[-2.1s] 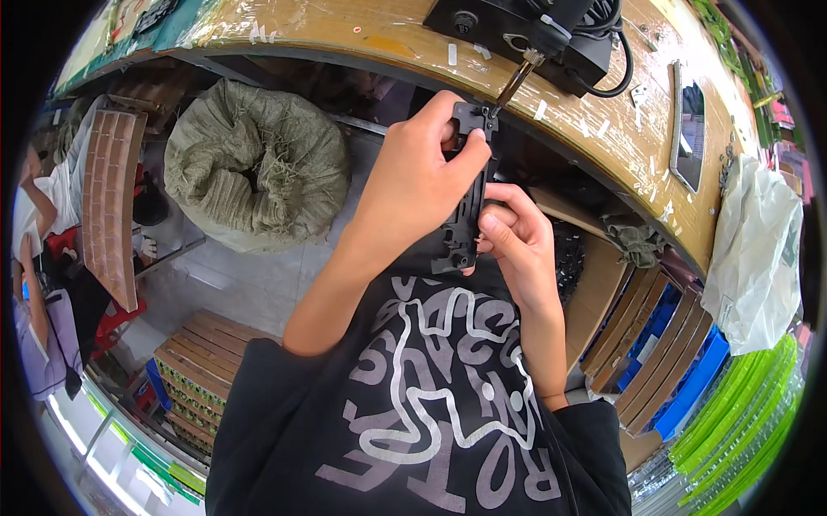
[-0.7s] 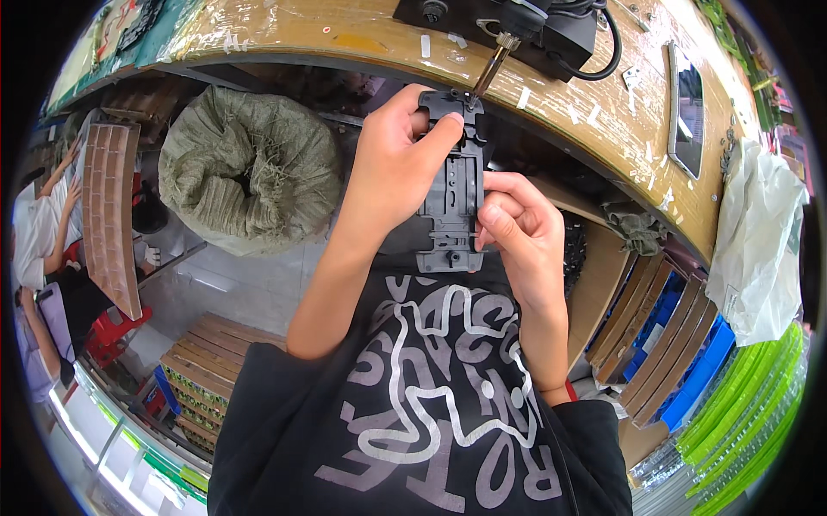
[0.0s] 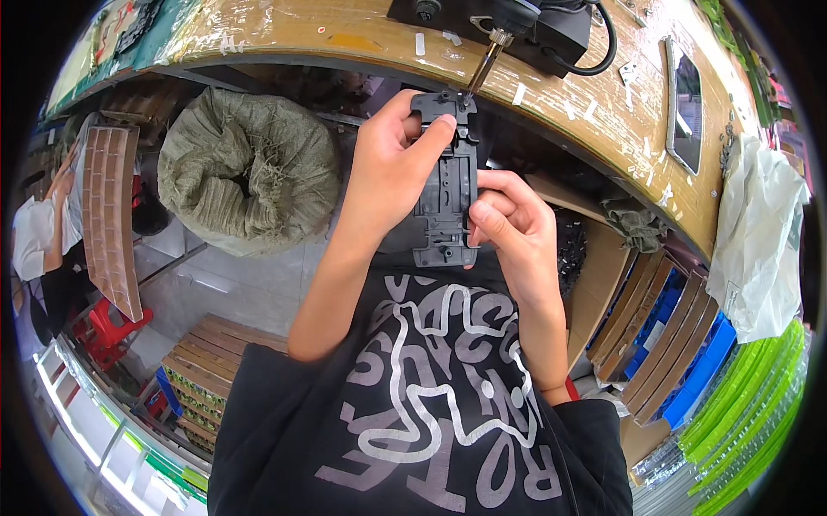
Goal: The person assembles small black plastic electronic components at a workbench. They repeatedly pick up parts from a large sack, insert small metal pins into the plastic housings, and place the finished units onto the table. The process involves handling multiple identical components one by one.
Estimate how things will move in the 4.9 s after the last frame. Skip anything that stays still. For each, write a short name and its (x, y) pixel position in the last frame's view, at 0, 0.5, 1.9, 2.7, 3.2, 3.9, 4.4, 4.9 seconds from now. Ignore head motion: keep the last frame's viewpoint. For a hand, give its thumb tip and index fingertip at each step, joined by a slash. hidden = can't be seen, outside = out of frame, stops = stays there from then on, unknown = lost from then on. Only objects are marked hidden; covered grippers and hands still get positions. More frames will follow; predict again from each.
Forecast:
black plastic chassis housing: hidden hidden hidden outside hidden (450, 239) (510, 251) (511, 246)
small metal pin: hidden hidden hidden hidden hidden hidden (635, 199) (546, 228)
left hand: (450, 118)/(450, 111) (450, 124)/(450, 114) outside outside unknown
right hand: (475, 205)/(467, 181) (477, 208)/(467, 186) (563, 264)/(556, 262) (732, 142)/(736, 132) (723, 115)/(728, 107) (727, 105)/(725, 104) (634, 201)/(644, 190) (561, 229)/(563, 214)

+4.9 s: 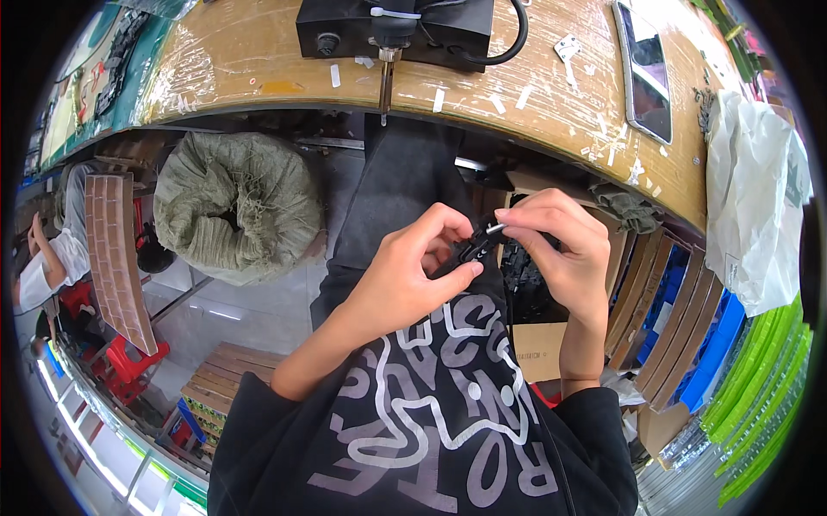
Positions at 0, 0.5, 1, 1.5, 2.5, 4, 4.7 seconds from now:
black plastic chassis housing: (465, 252) (461, 253) (455, 252) (454, 258) (399, 220) (388, 198) (387, 198)
small metal pin: (495, 228) (490, 232) (486, 233) (486, 238) (397, 143) hidden hidden
left hand: (475, 268)/(463, 238) (466, 269)/(462, 242) (460, 265)/(460, 241) (461, 272)/(461, 246) (388, 169)/(397, 160) (380, 142)/(384, 135) (377, 139)/(381, 135)
right hand: (514, 227)/(509, 212) (512, 227)/(512, 202) (507, 231)/(508, 209) (508, 232)/(507, 219) (434, 206)/(440, 170) (410, 229)/(408, 194) (410, 230)/(405, 193)

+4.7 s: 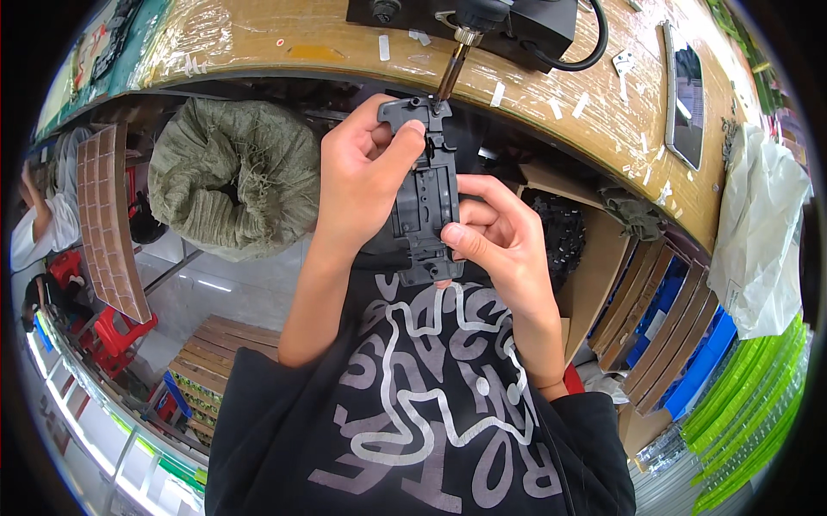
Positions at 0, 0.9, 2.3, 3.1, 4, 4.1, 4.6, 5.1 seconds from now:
black plastic chassis housing: (424, 191) (522, 200) hidden hidden hidden hidden hidden hidden
black plastic chassis housing: hidden hidden hidden hidden outside (353, 123) (525, 268) (515, 296)
small metal pin: hidden hidden hidden hidden (641, 230) (624, 230) (603, 261) (587, 264)
left hand: (419, 124)/(423, 121) outside/(392, 502) unknown
right hand: (448, 230)/(443, 187) (530, 217)/(532, 209) (722, 150)/(729, 138) (734, 117)/(735, 113) (633, 228)/(639, 215) (619, 235)/(626, 220) (598, 269)/(615, 258) (585, 270)/(602, 257)

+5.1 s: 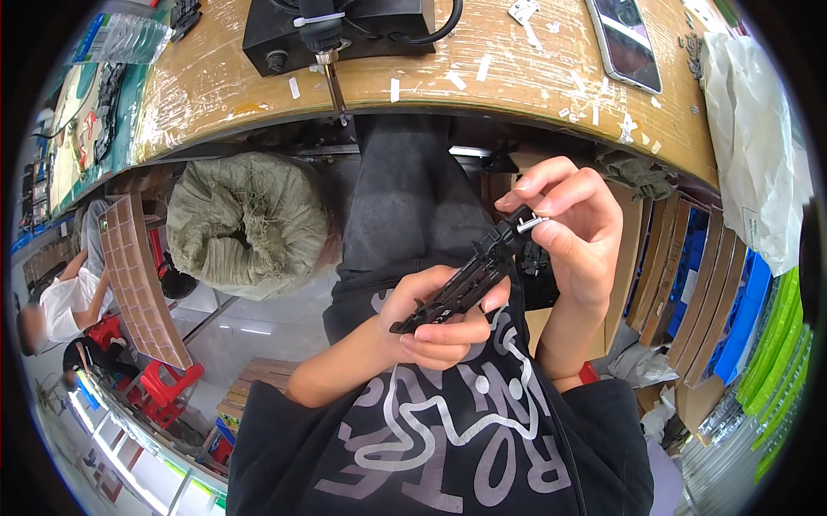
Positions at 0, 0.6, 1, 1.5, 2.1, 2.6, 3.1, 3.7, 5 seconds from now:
black plastic chassis housing: (468, 276) (476, 310) (484, 317) (483, 319) (442, 292) (392, 265) (363, 208) stops
small metal pin: (531, 224) (513, 240) (493, 277) (490, 283) (476, 260) (405, 195) hidden hidden hidden
left hand: (462, 271)/(484, 308) (465, 354)/(458, 350) (467, 368)/(454, 363) (464, 374)/(452, 367) (432, 276)/(434, 252) (380, 207)/(393, 195) (341, 147)/(343, 139) (340, 146)/(344, 133) (338, 136)/(343, 127)
right hand: (532, 232)/(545, 213) (516, 248)/(530, 230) (501, 281)/(510, 264) (496, 281)/(511, 270) (481, 263)/(501, 241) (424, 211)/(427, 180) (401, 241)/(389, 205) (400, 245)/(390, 202) (390, 239)/(384, 196)

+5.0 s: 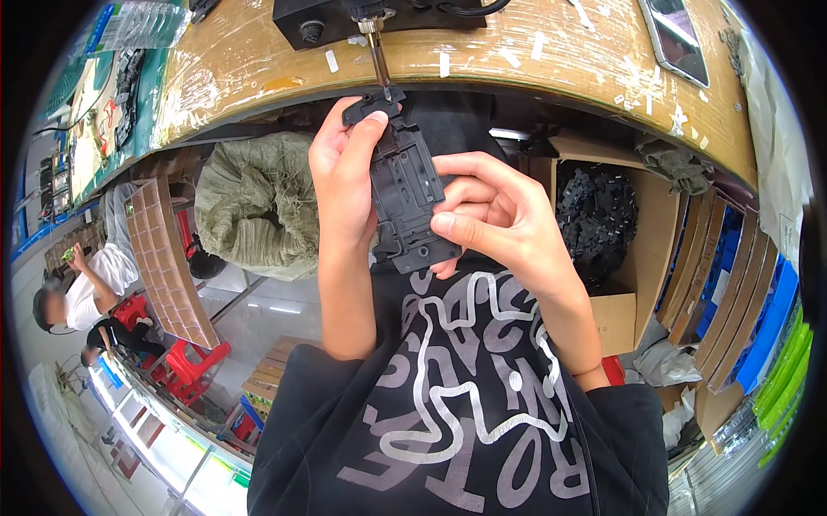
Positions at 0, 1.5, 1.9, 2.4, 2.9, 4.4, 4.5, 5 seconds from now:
black plastic chassis housing: (203, 6) (203, 6) (203, 6) outside (194, 16) (509, 247) stops
left hand: (382, 111)/(387, 102) (394, 125)/(394, 117) (225, 82)/(227, 82) outside/(205, 11) (201, 25)/(175, 28) (517, 271)/(507, 247) (517, 271)/(507, 247) (513, 264)/(503, 242)
right hand: (440, 221)/(432, 175) (452, 227)/(445, 183) (595, 215)/(601, 211) (707, 202)/(717, 193) (709, 24)/(709, 25) (543, 217)/(558, 196) (543, 217)/(557, 195) (536, 208)/(561, 192)

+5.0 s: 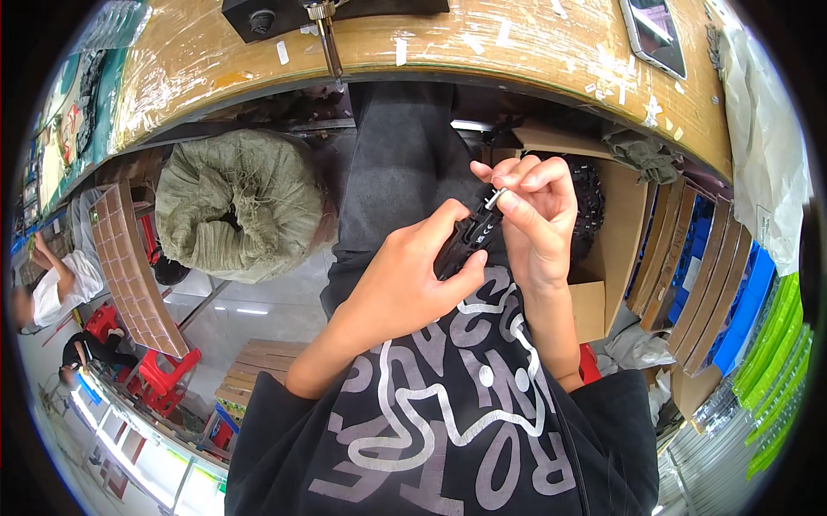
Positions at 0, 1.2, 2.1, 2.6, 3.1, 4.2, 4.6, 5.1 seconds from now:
black plastic chassis housing: (468, 237) (467, 227) (377, 181) (375, 181) (369, 177) (370, 168) (369, 171) (502, 156)
left hand: (477, 261)/(465, 238) (463, 243)/(462, 211) (359, 119)/(358, 114) (355, 115)/(354, 111) (348, 114)/(350, 107) (346, 103)/(349, 96) (344, 101)/(347, 98) (295, 151)/(289, 152)
right hand: (499, 202)/(526, 185) (497, 204)/(486, 190) (395, 217)/(397, 170) (392, 216)/(394, 169) (386, 212)/(389, 165) (388, 196)/(384, 156) (389, 197)/(385, 156) (510, 171)/(518, 157)

